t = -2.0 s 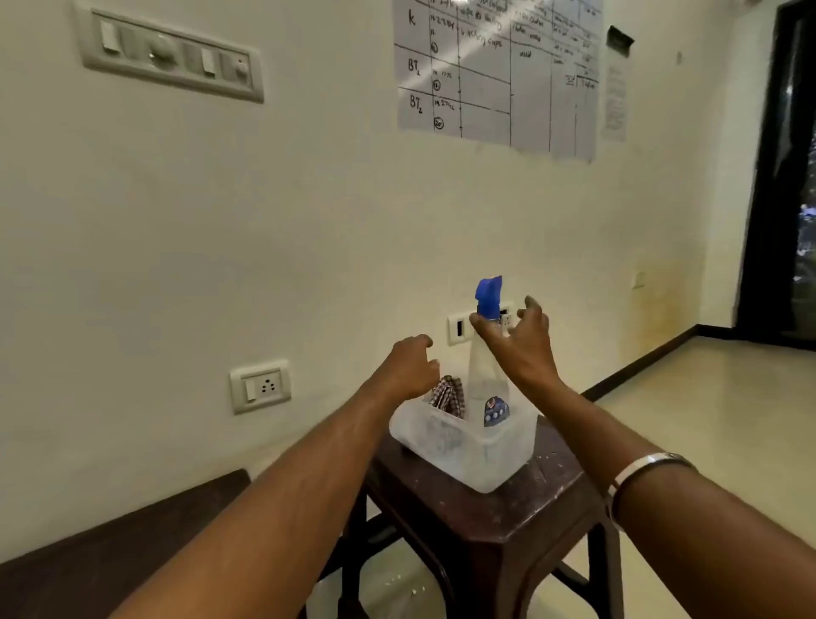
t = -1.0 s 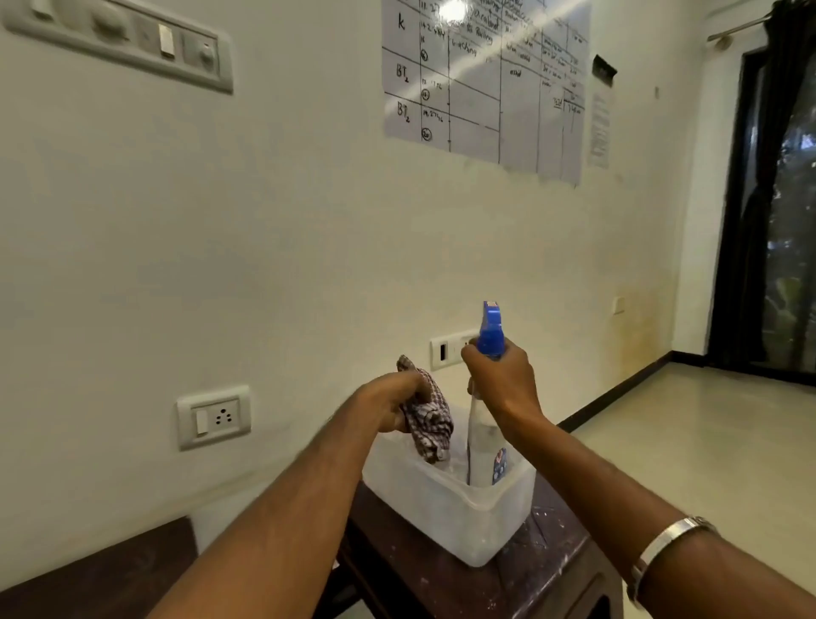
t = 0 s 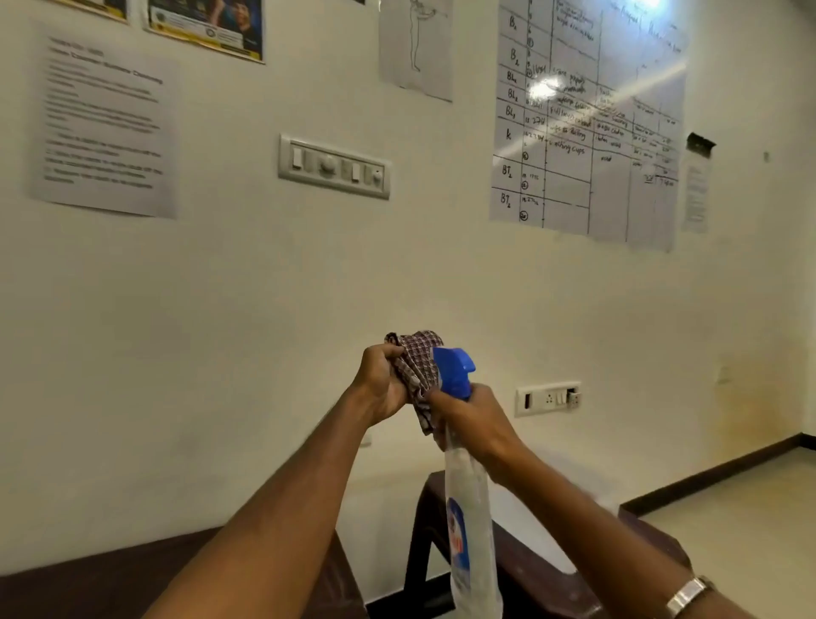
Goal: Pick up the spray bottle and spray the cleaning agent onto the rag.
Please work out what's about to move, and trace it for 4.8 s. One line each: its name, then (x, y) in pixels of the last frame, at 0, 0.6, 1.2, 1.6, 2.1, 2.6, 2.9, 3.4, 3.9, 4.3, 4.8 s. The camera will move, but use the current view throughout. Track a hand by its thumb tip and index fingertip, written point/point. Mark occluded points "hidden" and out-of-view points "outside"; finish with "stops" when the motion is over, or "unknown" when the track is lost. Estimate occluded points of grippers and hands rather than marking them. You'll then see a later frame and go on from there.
clear spray bottle with blue nozzle: (467, 491) (446, 492) (443, 512) (431, 536) (438, 565) (462, 533) (496, 500) (546, 378) (563, 400) (567, 448) (581, 457)
checkered rag: (417, 373) (391, 388) (382, 393) (378, 392) (380, 389) (401, 390) (430, 389) (497, 360) (504, 390) (487, 409) (487, 409)
left hand: (401, 353)/(427, 345) (368, 363)/(394, 356) (359, 368)/(386, 361) (356, 369)/(383, 361) (356, 365)/(383, 359) (383, 364)/(407, 358) (415, 362)/(437, 358) (487, 327)/(492, 323) (492, 357)/(496, 358) (476, 378)/(479, 376) (474, 379)/(479, 375)
right hand: (427, 398)/(429, 408) (411, 403)/(414, 412) (403, 425)/(407, 434) (392, 453)/(395, 463) (394, 493)/(400, 500) (423, 451)/(430, 461) (462, 409)/(459, 408) (523, 295)/(530, 310) (554, 317)/(570, 328) (551, 379)/(567, 393) (551, 388)/(603, 391)

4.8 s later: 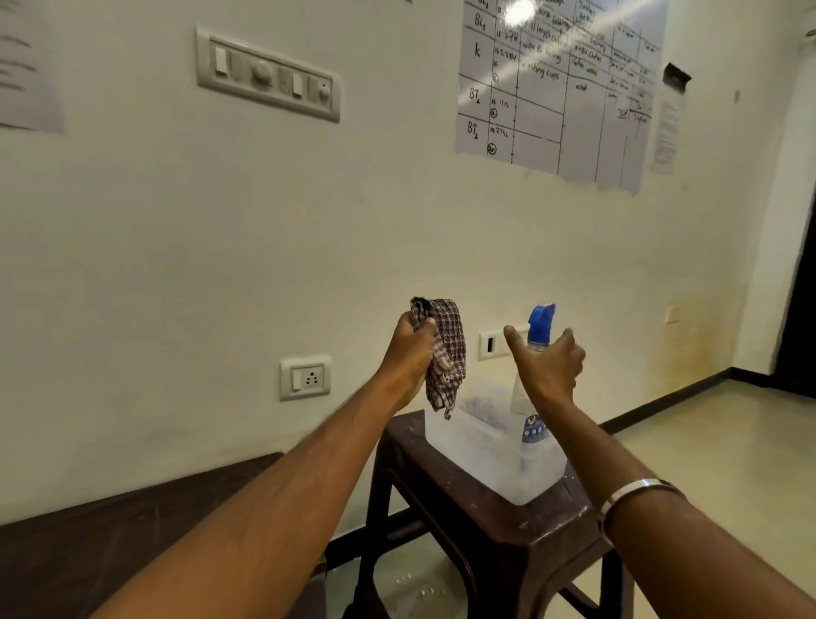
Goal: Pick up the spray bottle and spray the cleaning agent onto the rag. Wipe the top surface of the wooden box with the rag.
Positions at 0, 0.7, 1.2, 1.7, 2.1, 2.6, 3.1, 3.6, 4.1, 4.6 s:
checkered rag: (442, 351) (371, 359) (244, 429) (274, 443) (254, 458) (251, 463) (259, 462) (261, 465) (252, 476) (239, 487)
left hand: (430, 320)/(436, 316) (345, 325)/(357, 317) (187, 445)/(178, 419) (133, 585)/(130, 554) (139, 596)/(135, 567) (138, 595)/(134, 566) (136, 595)/(132, 568) (133, 594)/(129, 571) (131, 594)/(124, 563) (130, 592)/(120, 546)
right hand: (511, 328)/(563, 330) (373, 340)/(365, 341) (242, 406)/(250, 394) (275, 441)/(280, 432) (247, 458)/(261, 455) (243, 461)/(250, 451) (255, 462)/(262, 449) (255, 469)/(263, 454) (244, 481)/(252, 466) (231, 496)/(238, 476)

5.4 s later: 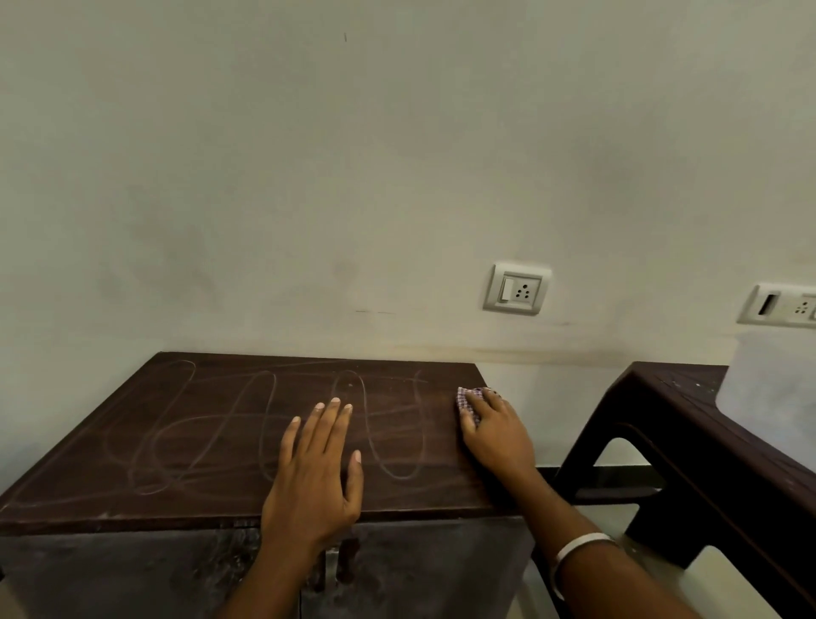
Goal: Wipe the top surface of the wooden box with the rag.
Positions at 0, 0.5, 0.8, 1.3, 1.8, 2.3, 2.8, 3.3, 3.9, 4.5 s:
checkered rag: (472, 403) (454, 417) (487, 426) (496, 444) (470, 449) (480, 443) (452, 427) (416, 415) (417, 401) (417, 390)
left hand: (355, 456)/(347, 410) (354, 454)/(345, 412) (354, 455)/(345, 413) (349, 457)/(340, 414) (321, 459)/(314, 415) (324, 459)/(315, 415) stops
right hand: (466, 408)/(471, 389) (449, 425)/(454, 402) (480, 430)/(486, 406) (490, 451)/(495, 425) (439, 460)/(452, 427) (460, 449)/(469, 419) (433, 434)/(442, 407) (395, 422)/(402, 396) (397, 408)/(404, 385) (397, 394)/(404, 374)

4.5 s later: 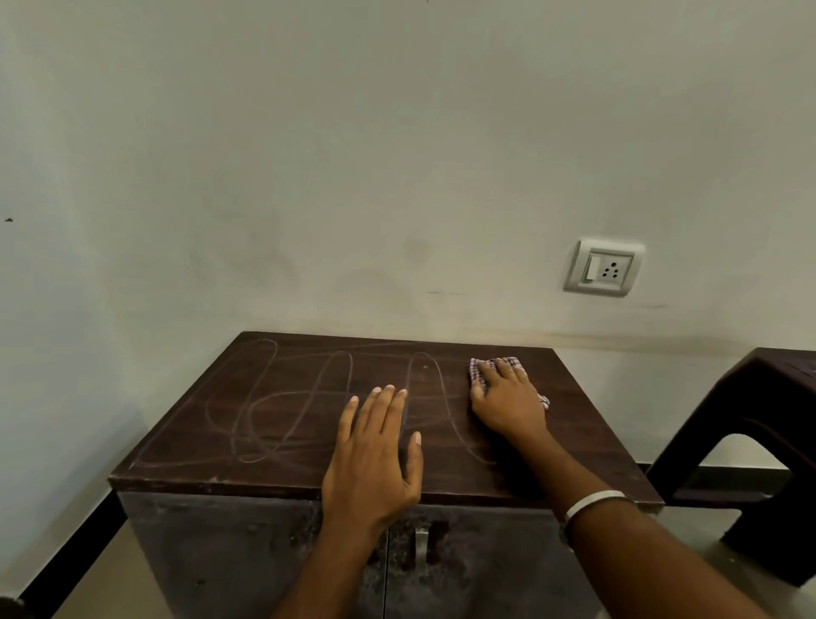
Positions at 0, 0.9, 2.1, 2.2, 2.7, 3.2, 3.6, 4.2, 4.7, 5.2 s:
checkered rag: (497, 374) (492, 356) (438, 346) (451, 348) (449, 359) (500, 373) (486, 382) (458, 398) (504, 417) (577, 438)
left hand: (416, 435)/(404, 392) (417, 433)/(406, 389) (363, 429)/(359, 386) (363, 429)/(359, 387) (366, 430)/(358, 388) (366, 432)/(358, 390) (365, 431)/(357, 391) (363, 431)/(354, 392) (363, 431)/(353, 392) (348, 432)/(342, 394)
right hand: (478, 378)/(482, 358) (483, 365)/(490, 353) (419, 358)/(424, 340) (433, 359)/(439, 341) (425, 369)/(432, 349) (468, 379)/(480, 359) (462, 393)/(468, 368) (430, 414)/(438, 386) (469, 432)/(480, 400) (542, 454)/(551, 419)

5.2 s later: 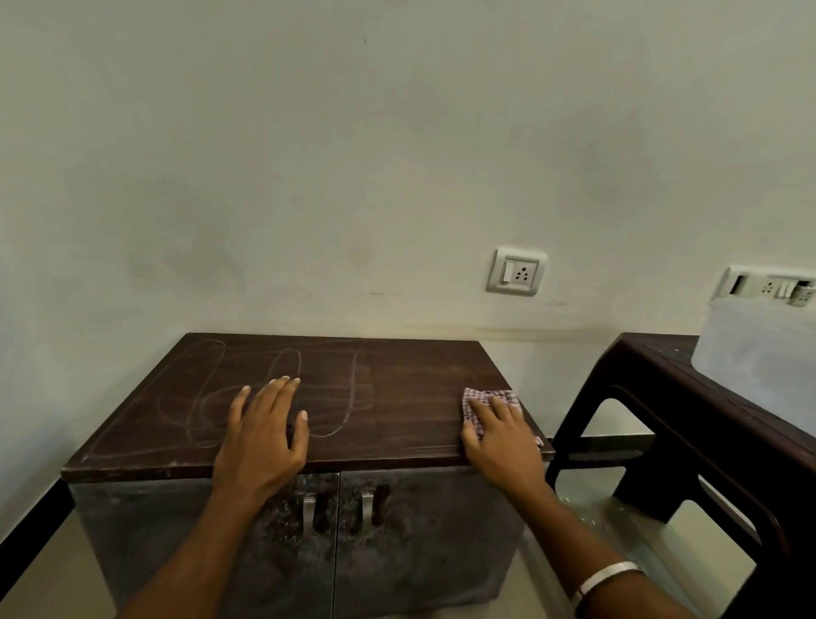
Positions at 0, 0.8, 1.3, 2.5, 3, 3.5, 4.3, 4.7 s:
checkered rag: (492, 407) (404, 409) (485, 414) (355, 383) (389, 372) (396, 361) (395, 346) (347, 341)
left hand: (302, 413)/(294, 382) (271, 407)/(262, 379) (275, 408)/(263, 382) (274, 406)/(265, 377) stops
right hand: (466, 421)/(473, 394) (372, 427)/(384, 396) (452, 425)/(467, 399) (325, 399)/(336, 373) (362, 382)/(371, 360) (372, 373)/(380, 354) (374, 355)/(382, 338) (328, 350)/(333, 334)

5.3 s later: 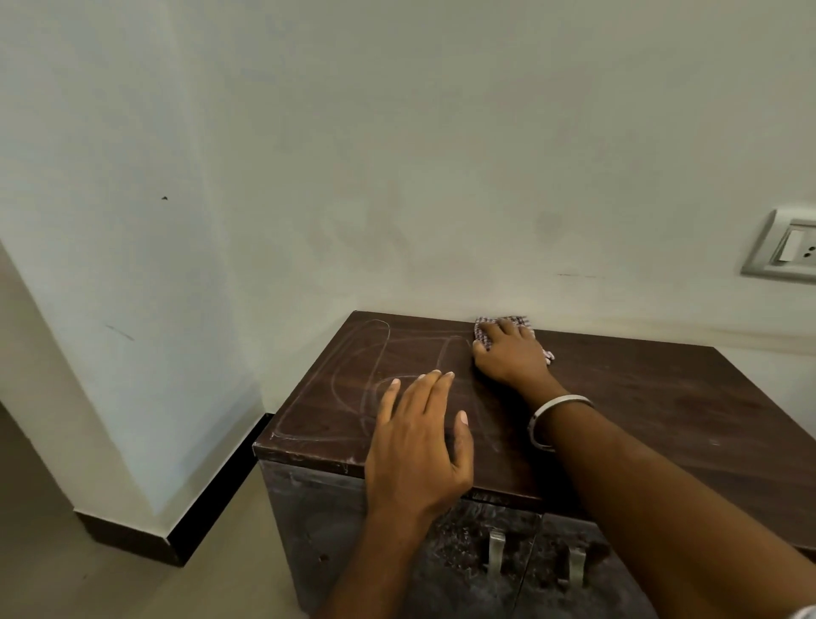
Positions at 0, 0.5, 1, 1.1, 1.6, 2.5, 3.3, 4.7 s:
checkered rag: (504, 333) (566, 345) (531, 362) (569, 366) (510, 382) (675, 424) (551, 407) (516, 345)
left hand: (463, 413)/(452, 372) (424, 404)/(414, 371) (422, 404)/(412, 373) (423, 405)/(411, 374) (425, 406)/(411, 375) (391, 404)/(382, 377) (367, 397)/(360, 373) (368, 399)/(362, 369)
right hand: (476, 341)/(484, 322) (534, 352)/(543, 332) (502, 375)/(508, 348) (540, 377)/(545, 350) (474, 401)/(482, 368) (629, 431)/(639, 396) (510, 420)/(526, 385) (487, 357)/(496, 334)

